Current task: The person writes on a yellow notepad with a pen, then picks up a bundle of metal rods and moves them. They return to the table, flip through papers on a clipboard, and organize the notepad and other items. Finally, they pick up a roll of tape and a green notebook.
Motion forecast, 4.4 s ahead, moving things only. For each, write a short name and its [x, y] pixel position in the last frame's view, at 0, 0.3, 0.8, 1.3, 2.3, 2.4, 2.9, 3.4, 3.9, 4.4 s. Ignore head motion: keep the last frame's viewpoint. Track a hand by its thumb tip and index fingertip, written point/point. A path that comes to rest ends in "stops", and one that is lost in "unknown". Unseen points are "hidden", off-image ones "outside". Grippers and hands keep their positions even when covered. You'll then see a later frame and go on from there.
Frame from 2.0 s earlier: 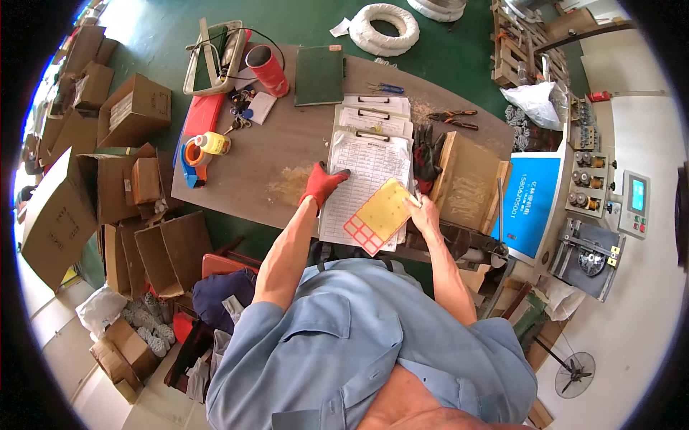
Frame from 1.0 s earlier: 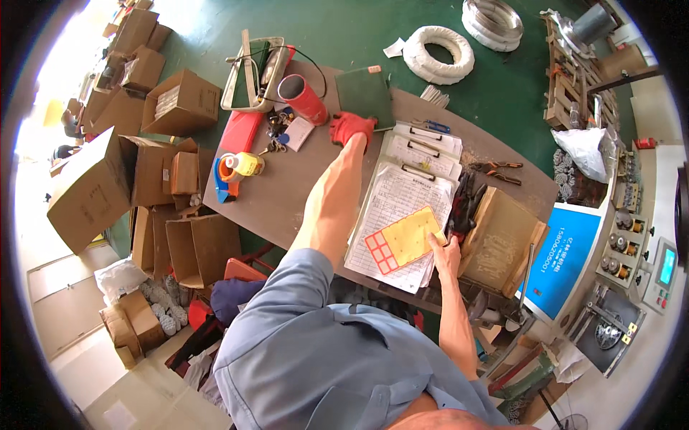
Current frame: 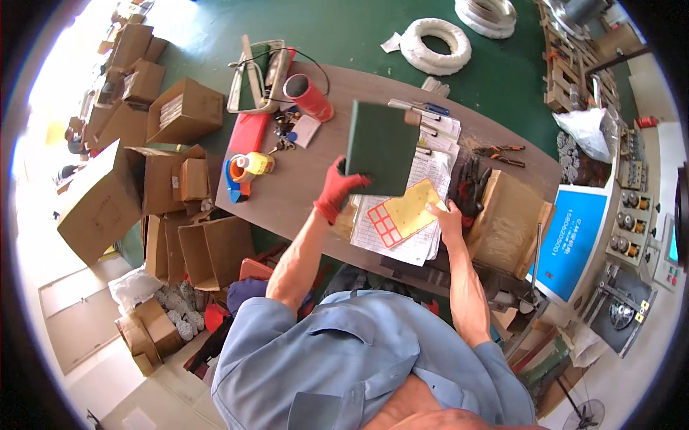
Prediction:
yellow label sheet with red-bordered stickers: [406, 213] [383, 191] [359, 179] stops
stack of clipboards with papers: [415, 188] [382, 158] [354, 151] [338, 143] stops
dark green notebook: [382, 148] [345, 174] [310, 205] [312, 195] stops
red thermos bottle: [309, 98] [309, 98] [309, 98] [300, 87] [287, 86] [287, 84] [294, 72] stops
pen: hidden hidden [401, 160] [314, 72] [328, 84] [328, 82] [334, 80] [340, 78] [346, 75] [353, 99]
left hand: [366, 179]/[361, 164] [338, 201]/[331, 190] [307, 228]/[302, 219] [309, 223]/[311, 215] [307, 223]/[310, 213] [307, 223]/[310, 213] [307, 223]/[309, 214] [309, 225]/[311, 215] [308, 223]/[309, 210] [307, 218]/[308, 206]
right hand: [429, 205]/[435, 198] [396, 182]/[405, 173] [383, 170]/[401, 164] [300, 93]/[323, 89] [306, 105]/[315, 92] [305, 104]/[314, 88] [305, 89]/[316, 73] [302, 91]/[319, 72] [320, 101]/[338, 81] [333, 116]/[343, 108]

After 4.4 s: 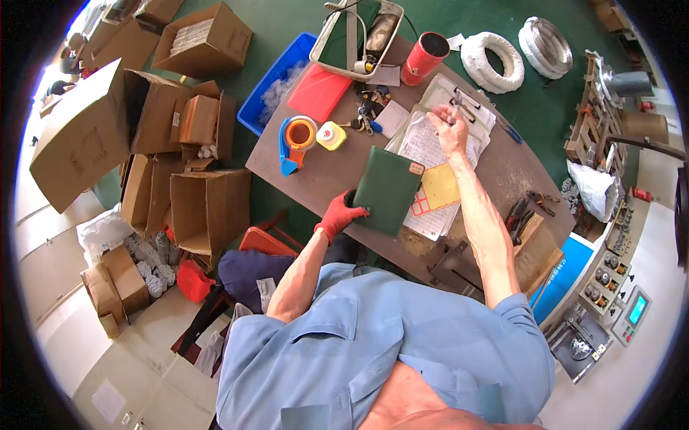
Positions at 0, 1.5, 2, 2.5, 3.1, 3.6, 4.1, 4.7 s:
blue and orange tape dispenser with tape roll: [296, 141] [296, 141] [305, 126] [289, 147] [229, 177] [174, 160] [177, 157] [178, 140]
pen: [455, 106] [470, 187] [483, 206] [500, 175] [400, 205] [217, 111] [215, 107] [229, 93]
left hand: [366, 211]/[365, 195] [356, 195]/[350, 184] [311, 145]/[302, 122] [308, 161]/[296, 149] [242, 178]/[233, 179] [189, 165]/[185, 166] [192, 163]/[188, 162] [193, 146]/[188, 145]
right hand: [429, 114]/[437, 109] [454, 188]/[456, 189] [468, 209]/[470, 207] [484, 179]/[485, 176] [389, 205]/[392, 204] [214, 125]/[218, 127] [210, 115]/[217, 121] [222, 100]/[228, 104]

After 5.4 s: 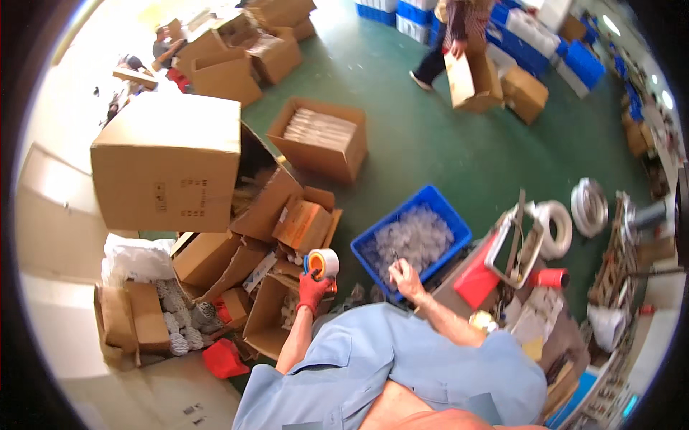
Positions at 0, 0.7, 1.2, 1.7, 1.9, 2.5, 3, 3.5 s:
blue and orange tape dispenser with tape roll: [321, 266] [322, 271] [340, 271] [348, 289] [344, 291] [320, 289] [326, 224] [340, 131]
pen: [395, 260] [378, 281] [386, 261] [346, 273] [337, 276] [326, 270] [339, 208] hidden
left hand: [331, 279]/[317, 270] [329, 286]/[318, 276] [340, 291]/[337, 275] [336, 299]/[342, 291] [333, 301]/[338, 296] [311, 308]/[310, 287] [298, 324]/[285, 314] [318, 354]/[315, 355]
right hand: [391, 267]/[394, 272] [378, 291]/[382, 294] [375, 269]/[379, 269] [350, 284]/[345, 269] [341, 284]/[338, 274] [327, 282]/[335, 275] [332, 222]/[342, 222] [341, 131]/[351, 131]

